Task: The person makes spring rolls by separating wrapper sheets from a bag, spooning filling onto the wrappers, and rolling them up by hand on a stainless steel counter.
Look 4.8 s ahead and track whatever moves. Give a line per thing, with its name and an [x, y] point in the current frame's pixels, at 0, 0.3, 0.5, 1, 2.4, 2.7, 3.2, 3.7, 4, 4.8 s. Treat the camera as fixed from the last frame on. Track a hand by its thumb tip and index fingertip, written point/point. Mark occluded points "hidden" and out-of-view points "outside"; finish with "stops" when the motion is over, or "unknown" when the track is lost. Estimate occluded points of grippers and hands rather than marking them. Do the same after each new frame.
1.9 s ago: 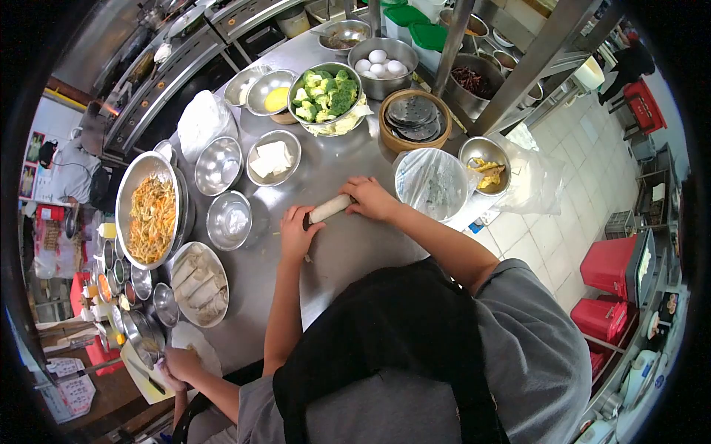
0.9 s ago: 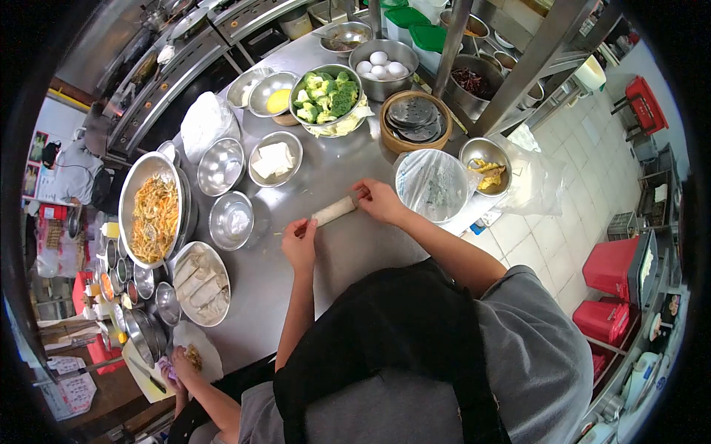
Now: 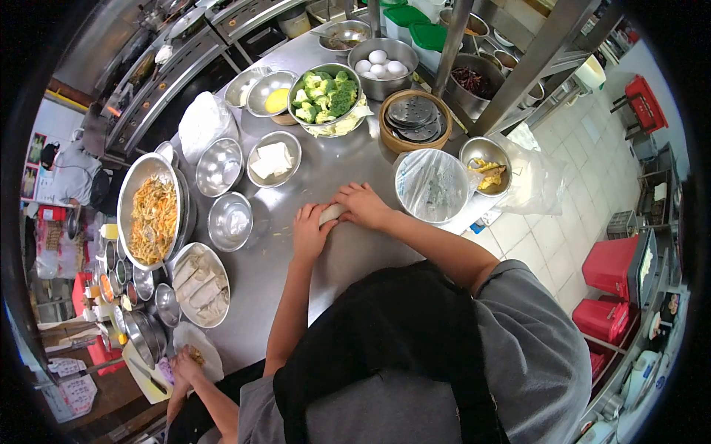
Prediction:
rolled spring roll: [331, 213] [331, 213] [336, 210] [314, 214] [191, 297] [194, 296] [195, 292] [195, 292] [195, 292] hidden
clear plastic bag of wrappers: [530, 181] [530, 181] [530, 181] [530, 181] [530, 181] [530, 181] [530, 181] [530, 181] [532, 185] [501, 176]
left hand: [337, 224]/[326, 205] [337, 224]/[327, 202] [339, 224]/[330, 203] [320, 223]/[311, 205] [196, 305]/[186, 294] [198, 304]/[187, 292] [281, 248]/[283, 238] [371, 259]/[377, 255] [397, 252]/[405, 249] [437, 248]/[446, 240]
right hand: [345, 221]/[333, 204] [346, 221]/[334, 203] [348, 220]/[334, 194] [359, 214]/[353, 185] [355, 216]/[345, 193] [351, 219]/[345, 200] [346, 237]/[338, 221] [443, 210]/[440, 197] [566, 219]/[565, 208] [531, 178]/[530, 176]

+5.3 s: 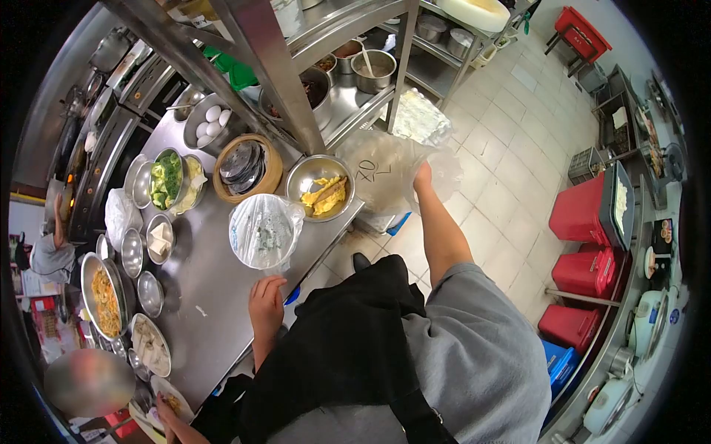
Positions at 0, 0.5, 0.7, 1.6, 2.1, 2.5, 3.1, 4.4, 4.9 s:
clear plastic bag of wrappers: [391, 171] [390, 168] [399, 168] [392, 209] [406, 162] [407, 162] [396, 164] [350, 208] [350, 208]
round white wrapper sheet: hidden hidden hidden [237, 279] [198, 325] [207, 344] [201, 351] [164, 382] [164, 382]
round white wrapper sheet: hidden hidden hidden hidden hidden hidden hidden [187, 340] [175, 304]
left hand: [276, 289]/[282, 281] [281, 289]/[287, 282] [277, 288]/[284, 282] [214, 301]/[205, 277] [174, 347]/[169, 338] [194, 362]/[182, 363] [208, 329]/[197, 327] [163, 331]/[177, 316] [163, 348]/[166, 340]
right hand: [412, 161]/[411, 162] [427, 157]/[418, 154] [444, 156]/[438, 149] [302, 188]/[299, 174] [427, 176]/[429, 174] [423, 174]/[430, 175] [421, 156]/[421, 154] [170, 330]/[160, 314] [178, 276]/[171, 276]

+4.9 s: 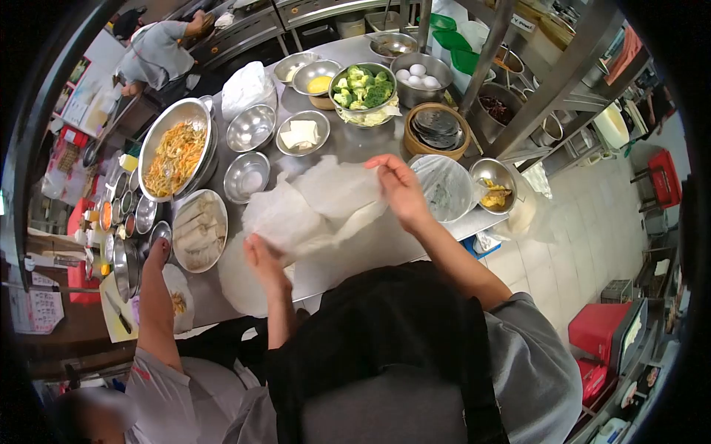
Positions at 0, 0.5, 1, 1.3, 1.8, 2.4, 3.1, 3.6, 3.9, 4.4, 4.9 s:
round white wrapper sheet: [284, 220] [260, 269] stops
round white wrapper sheet: [342, 195] [399, 195] [330, 199] [343, 206] [348, 206] [344, 210] [344, 206] [344, 205] [343, 206] [341, 206] [322, 204]
left hand: [253, 237]/[260, 232] [245, 260]/[230, 246] [300, 214]/[289, 202] [319, 234]/[314, 216] [318, 245]/[323, 234] [325, 246]/[322, 245] [321, 226]/[312, 215] [332, 230]/[329, 211] [352, 237]/[348, 213] [351, 240]/[345, 218] [328, 234]/[326, 222]
right hand: [377, 171]/[365, 166] [383, 162]/[365, 156] [357, 179]/[341, 146] [377, 199]/[369, 183] [373, 248]/[367, 230] [371, 246]/[365, 230] [361, 210]/[360, 202] [366, 213]/[366, 204] [368, 215]/[368, 211] [361, 210]/[360, 206] [181, 202]/[179, 197]

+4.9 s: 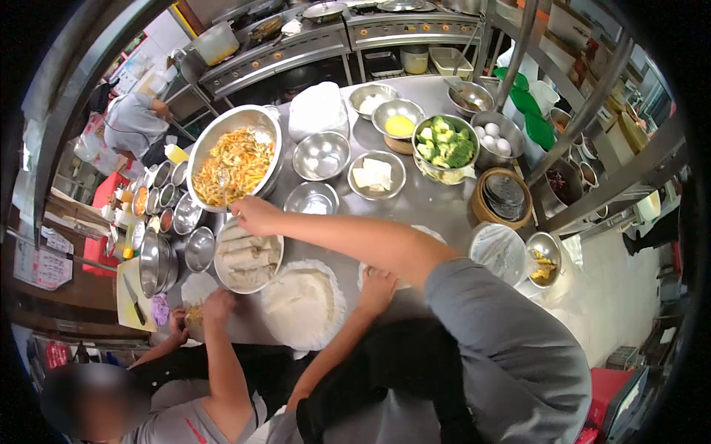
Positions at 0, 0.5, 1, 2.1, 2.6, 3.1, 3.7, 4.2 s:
metal spoon: [224, 191] [221, 177] [232, 134] [254, 132] [256, 137] [261, 144] [271, 142] [424, 223]
left hand: [387, 283]/[386, 272] [229, 308]/[226, 305] [309, 286]/[308, 282] [395, 279]/[398, 270] [396, 278]/[399, 270] [395, 278]/[400, 268] [396, 280]/[400, 269] [398, 281]/[402, 277]
right hand: [239, 222]/[237, 215] [231, 195]/[231, 193] [245, 139]/[247, 139] [262, 144]/[263, 145] [264, 147]/[267, 145] [265, 138]/[270, 138] [287, 136]/[294, 136] [449, 218]/[441, 218]

